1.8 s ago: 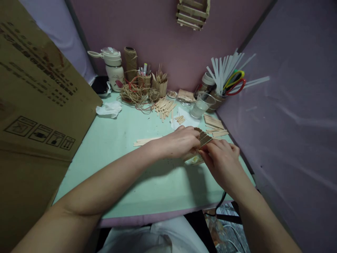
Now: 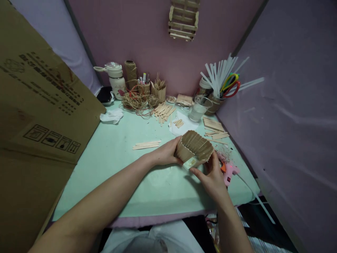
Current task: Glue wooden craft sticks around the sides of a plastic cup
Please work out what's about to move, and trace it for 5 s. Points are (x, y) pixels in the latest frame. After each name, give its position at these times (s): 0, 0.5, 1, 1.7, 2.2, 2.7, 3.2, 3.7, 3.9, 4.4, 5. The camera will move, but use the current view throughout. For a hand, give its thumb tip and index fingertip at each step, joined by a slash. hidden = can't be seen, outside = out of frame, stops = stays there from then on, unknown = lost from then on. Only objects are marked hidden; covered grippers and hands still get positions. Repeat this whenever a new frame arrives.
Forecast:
left hand: (184, 165)/(190, 138) (183, 164)/(189, 138) (189, 163)/(190, 139) (186, 166)/(190, 133) (181, 166)/(186, 138) (181, 163)/(186, 139) (182, 164)/(186, 140) (182, 164)/(187, 141) (182, 164)/(187, 141) (182, 164)/(186, 144) (187, 163)/(189, 133)
right hand: (191, 166)/(209, 144) (190, 164)/(201, 148) (190, 164)/(200, 149) (189, 164)/(199, 150) (188, 167)/(202, 148) (197, 154)/(199, 149) (190, 150)/(191, 157) (191, 149)/(192, 158) (191, 150)/(192, 158) (191, 151)/(192, 158) (211, 161)/(213, 150)

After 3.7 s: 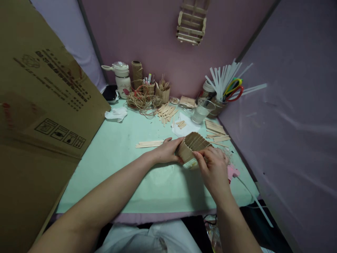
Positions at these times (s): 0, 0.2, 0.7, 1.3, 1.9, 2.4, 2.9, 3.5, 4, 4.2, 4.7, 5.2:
left hand: (184, 164)/(189, 142) (184, 164)/(189, 142) (184, 164)/(189, 145) (189, 163)/(192, 134) stops
right hand: (194, 150)/(195, 158) (195, 150)/(195, 158) (194, 151)/(195, 159) (213, 162)/(215, 151) (196, 155)/(197, 156) (196, 155)/(196, 160) (197, 161)/(204, 150) (200, 166)/(224, 152) (193, 159)/(194, 145) (193, 158)/(193, 144) (194, 158)/(192, 146) (196, 157)/(195, 147)

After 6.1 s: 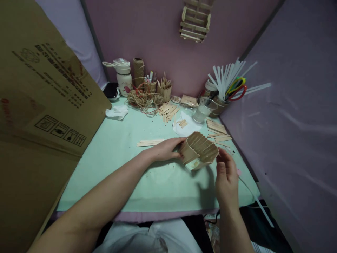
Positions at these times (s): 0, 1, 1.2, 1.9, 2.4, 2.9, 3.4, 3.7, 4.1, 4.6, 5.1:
plastic cup covered with craft sticks: (199, 150) (197, 146) (188, 137) (184, 134) (185, 134) (195, 147) (201, 147) stops
pink hot glue gun: (238, 171) (238, 171) (238, 171) (238, 171) (238, 171) (238, 171) (238, 171) (238, 171) (238, 171) (230, 171) (244, 174)
wooden craft stick: (151, 141) (151, 141) (151, 141) (151, 141) (151, 141) (151, 141) (151, 141) (151, 141) (156, 139) (160, 142) (163, 152)
left hand: (183, 159)/(190, 140) (191, 157)/(185, 130) (190, 146)/(178, 127) (187, 143)/(172, 122) (187, 144)/(173, 123) (191, 159)/(184, 127) (180, 142)/(179, 119) (153, 133)/(153, 135) (147, 141)/(148, 142) (157, 133)/(158, 135) (163, 148)/(164, 150)
right hand: (218, 160)/(219, 148) (206, 149)/(207, 140) (208, 148)/(208, 146) (189, 149)/(187, 153) (188, 149)/(185, 154) (213, 155)/(210, 143) (196, 158)/(215, 144) (194, 159)/(218, 145) (216, 172)/(231, 163) (221, 168)/(230, 179) (239, 180)/(245, 179)

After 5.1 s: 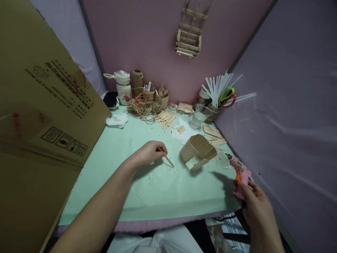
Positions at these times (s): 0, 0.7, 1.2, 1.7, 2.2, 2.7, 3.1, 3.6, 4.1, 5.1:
pink hot glue gun: (242, 176) (202, 183) (193, 183) (185, 184) (185, 184) (190, 183) (194, 182) (196, 180) (231, 190) (234, 174)
wooden craft stick: (167, 158) (169, 169) (168, 169) (168, 170) (168, 170) (168, 170) (167, 171) (167, 171) (170, 171) (180, 175)
left hand: (165, 154)/(166, 156) (160, 172)/(165, 164) (156, 173)/(159, 165) (157, 174)/(158, 163) (157, 175)/(158, 163) (157, 175)/(158, 163) (156, 175)/(158, 164) (157, 175)/(158, 164) (156, 174)/(157, 163) (165, 177)/(168, 164)
right hand: (238, 181)/(242, 180) (195, 191)/(193, 189) (188, 191)/(186, 189) (184, 192)/(180, 190) (184, 192)/(181, 192) (187, 191)/(184, 188) (192, 189)/(190, 185) (194, 187)/(191, 185) (221, 191)/(214, 188) (191, 189)/(188, 184)

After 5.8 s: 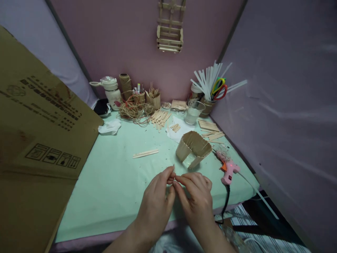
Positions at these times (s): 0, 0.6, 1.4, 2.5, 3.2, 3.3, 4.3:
wooden craft stick: (174, 174) (191, 170) (191, 165) stops
left hand: (169, 184)/(174, 169) (183, 146)/(190, 151) (191, 155)/(189, 159) (191, 155)/(189, 158) (189, 155)/(188, 158) (189, 154)/(188, 157) (191, 157)/(189, 161)
right hand: (177, 181)/(173, 179) (202, 171)/(200, 171) (197, 163)/(198, 162) (195, 160)/(197, 162) stops

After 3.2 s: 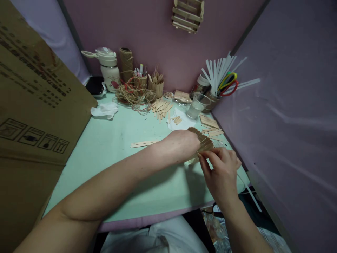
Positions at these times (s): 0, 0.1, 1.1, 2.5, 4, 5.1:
left hand: (195, 149)/(191, 152) (194, 148)/(192, 151) (193, 151)/(191, 155) (191, 152)/(188, 155) (205, 156)/(190, 157) (202, 156)/(189, 157)
right hand: (201, 154)/(201, 155) (201, 153)/(201, 155) (201, 153)/(201, 155) (186, 159)/(212, 148) (201, 157)/(209, 144) (193, 158)/(221, 146)

